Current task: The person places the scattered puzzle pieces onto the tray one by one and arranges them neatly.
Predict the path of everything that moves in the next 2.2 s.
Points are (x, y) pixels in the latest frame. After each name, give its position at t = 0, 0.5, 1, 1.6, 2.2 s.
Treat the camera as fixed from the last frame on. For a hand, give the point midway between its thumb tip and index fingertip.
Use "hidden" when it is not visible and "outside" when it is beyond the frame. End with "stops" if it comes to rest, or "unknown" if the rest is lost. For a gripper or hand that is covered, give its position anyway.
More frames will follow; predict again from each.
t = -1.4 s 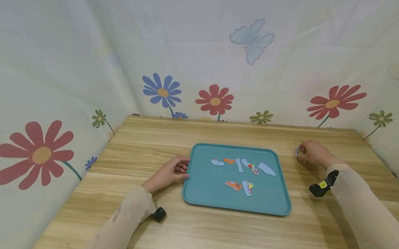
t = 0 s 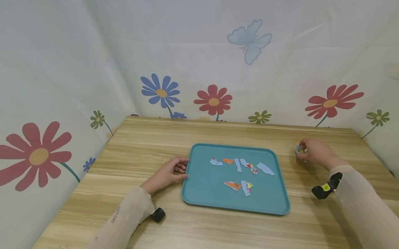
puzzle piece with multicolored speckled pattern: (300, 151) (298, 149) (290, 151) (278, 161) (267, 176)
right hand: (292, 150) (289, 149) (281, 151) (270, 161) (259, 175)

